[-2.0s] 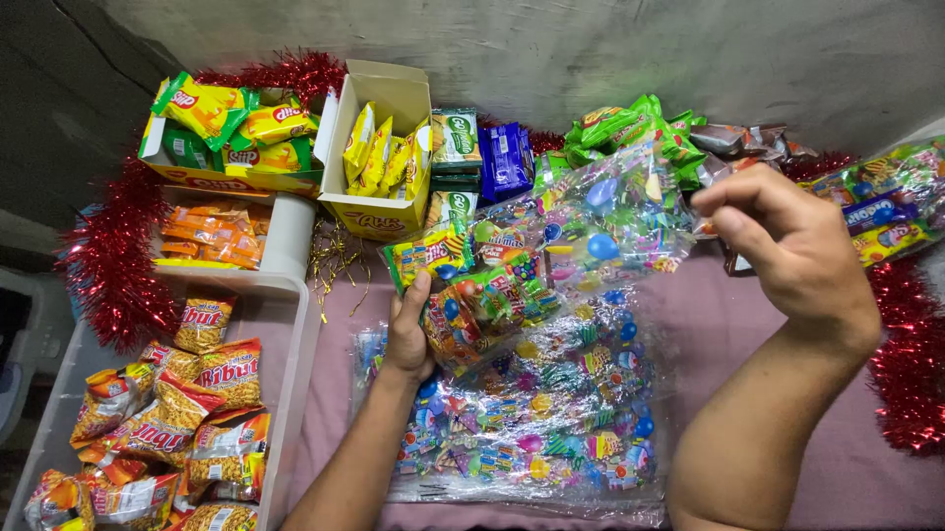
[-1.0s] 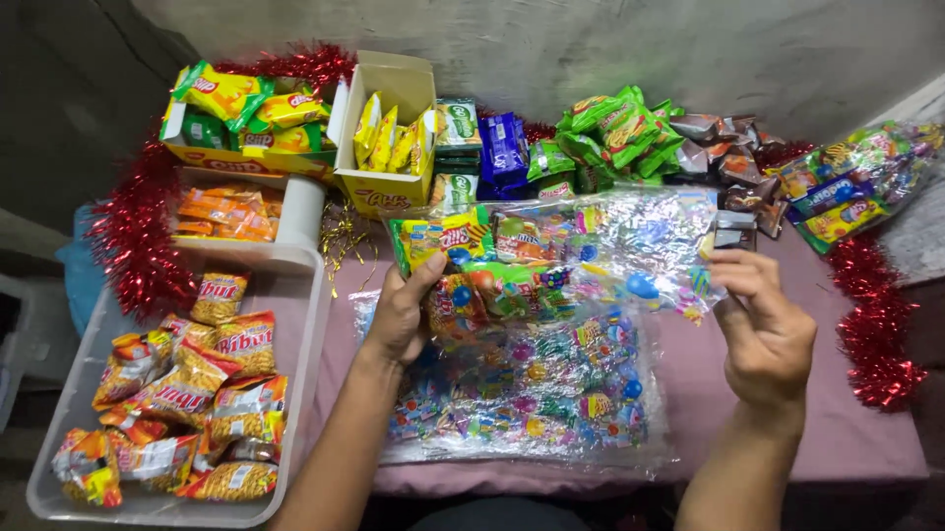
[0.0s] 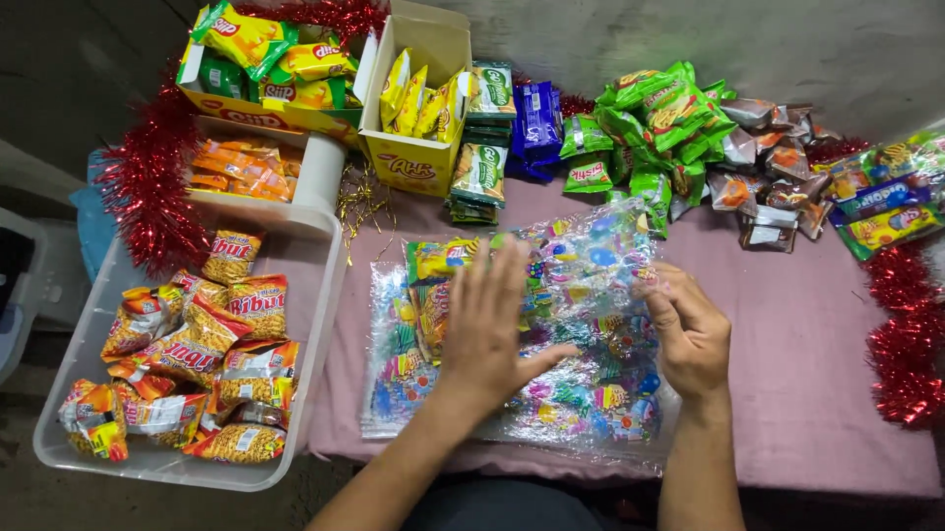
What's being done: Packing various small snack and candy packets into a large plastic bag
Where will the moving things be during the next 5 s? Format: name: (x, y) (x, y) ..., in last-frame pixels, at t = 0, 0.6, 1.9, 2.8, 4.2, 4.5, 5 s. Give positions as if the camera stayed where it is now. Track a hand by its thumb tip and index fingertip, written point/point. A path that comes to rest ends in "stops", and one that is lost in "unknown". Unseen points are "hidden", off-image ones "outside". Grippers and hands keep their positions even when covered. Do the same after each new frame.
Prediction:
left hand: (578, 350)/(525, 246) (536, 327)/(545, 270) (538, 336)/(554, 275) stops
right hand: (652, 293)/(637, 297) (636, 304)/(650, 317) (645, 260)/(633, 244) (648, 249)/(654, 252) (642, 261)/(647, 244) (646, 264)/(656, 251) (671, 251)/(680, 222)

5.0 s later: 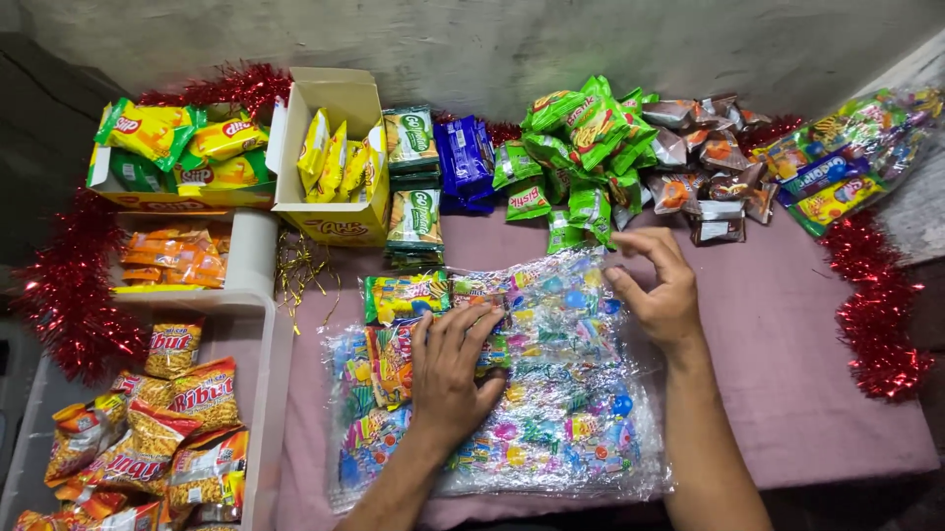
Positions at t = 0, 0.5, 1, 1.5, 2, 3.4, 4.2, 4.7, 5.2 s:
left hand: (494, 371)/(497, 312) (496, 374)/(501, 311) (493, 366)/(492, 308) (493, 362)/(487, 307) (493, 362)/(484, 307) (480, 363)/(474, 308) (483, 365)/(481, 312) stops
right hand: (610, 268)/(614, 237) (614, 264)/(614, 243) (612, 273)/(619, 241) (605, 278)/(613, 241) (609, 284)/(614, 236) (607, 364)/(611, 306) (631, 285)/(626, 253) (616, 267)/(608, 249) (613, 261)/(600, 235)

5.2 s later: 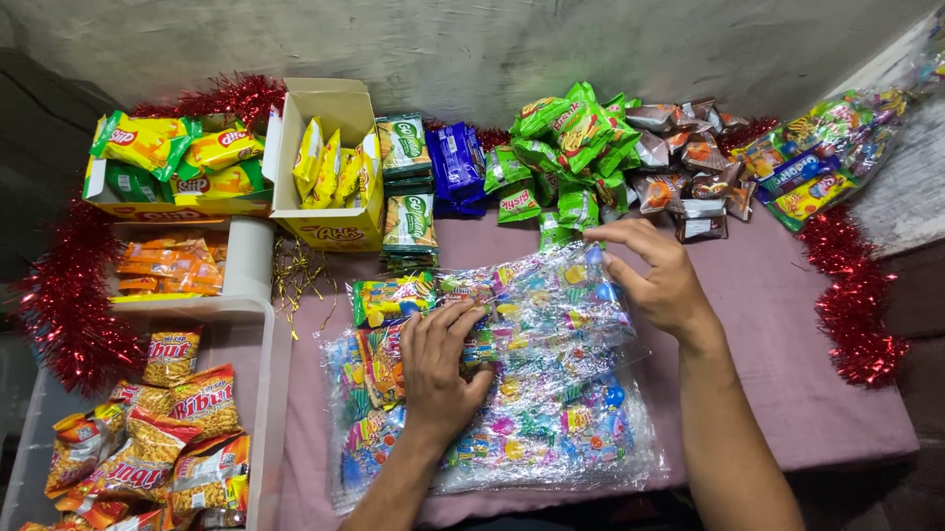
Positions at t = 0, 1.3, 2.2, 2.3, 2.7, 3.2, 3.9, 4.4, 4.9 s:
right hand: (602, 258)/(589, 233) (627, 311)/(621, 326) (648, 321)/(633, 320) (637, 347)/(637, 310) (678, 309)/(644, 326) (655, 286)/(638, 322) (633, 310)/(638, 270) (620, 271)/(608, 242) (611, 266)/(606, 240)

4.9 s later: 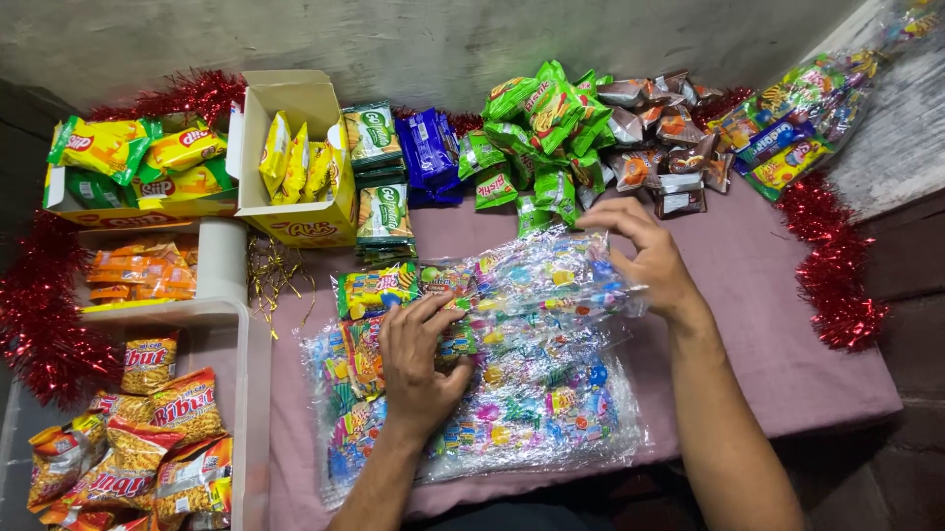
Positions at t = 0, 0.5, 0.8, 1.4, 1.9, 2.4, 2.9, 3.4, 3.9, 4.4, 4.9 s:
right hand: (586, 246)/(579, 221) (602, 245)/(589, 212) (621, 233)/(643, 230) (617, 230)/(623, 224) (624, 238)/(634, 205) (634, 229)/(643, 209) (627, 279)/(640, 226) (625, 293)/(629, 246) (639, 290)/(646, 247) (673, 275)/(676, 256) (638, 295)/(643, 314)

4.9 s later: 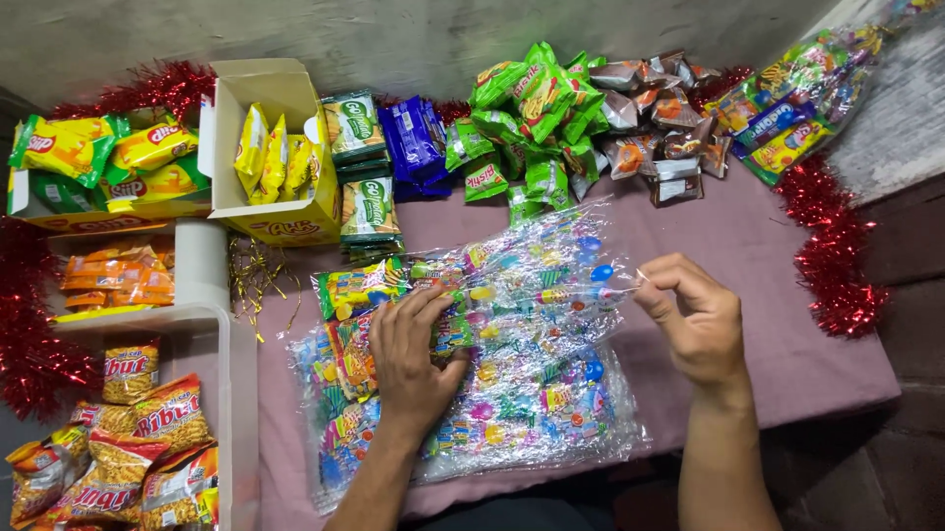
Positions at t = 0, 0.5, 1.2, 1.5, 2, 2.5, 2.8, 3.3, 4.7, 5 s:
clear balloon-print plastic bag with snack packets: (474, 292) (474, 296) (471, 291) (473, 290) (474, 290) (473, 290) (473, 289) (473, 289) (483, 275) (458, 225)
left hand: (462, 346)/(451, 299) (463, 349)/(454, 298) (461, 346)/(449, 297) (463, 345)/(449, 297) (464, 345)/(448, 297) (462, 346)/(450, 296) (462, 345)/(448, 295) (461, 344)/(449, 294) (487, 352)/(433, 289) (376, 352)/(293, 271)
right hand: (635, 286)/(640, 305) (644, 277)/(641, 309) (646, 313)/(641, 281) (638, 296)/(643, 295) (644, 283)/(640, 290) (640, 299)/(640, 301) (652, 297)/(650, 285) (645, 272)/(640, 269) (483, 299)/(476, 313) (513, 253)/(482, 234)

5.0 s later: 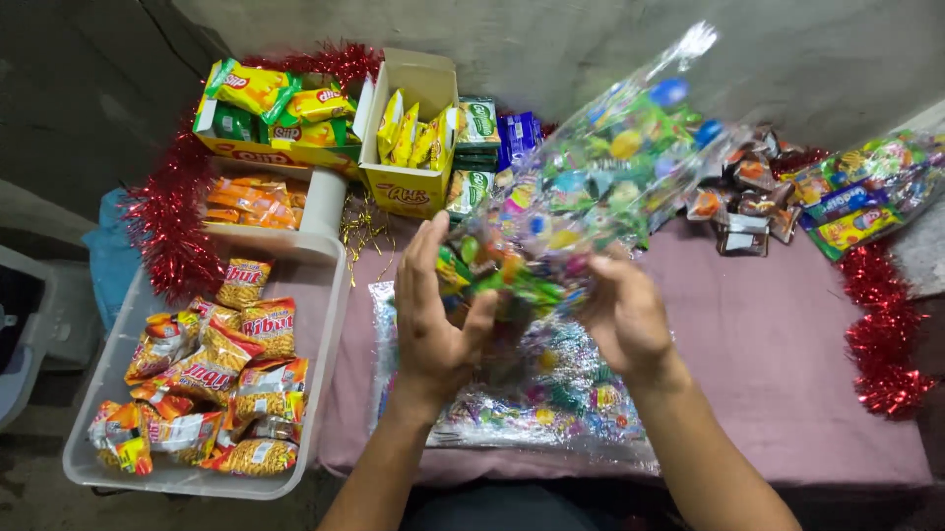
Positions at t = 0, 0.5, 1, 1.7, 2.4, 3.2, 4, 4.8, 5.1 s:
clear balloon-print plastic bag with snack packets: (569, 218) (573, 250) (557, 233) (557, 244) (551, 245) (553, 258) stops
left hand: (496, 296)/(440, 219) (556, 293)/(550, 287) (546, 266)/(535, 276) (528, 252)/(530, 265) (494, 235)/(504, 235) (489, 229)/(495, 235) (489, 237)/(488, 236) (510, 263)/(494, 232) (521, 260)/(504, 229)
right hand: (598, 259)/(571, 238) (631, 226)/(626, 238) (569, 271)/(571, 264) (574, 276)/(580, 266) (624, 258)/(603, 268) (625, 258)/(617, 265) (628, 252)/(622, 253) (562, 303)/(571, 274) (557, 300)/(569, 271)

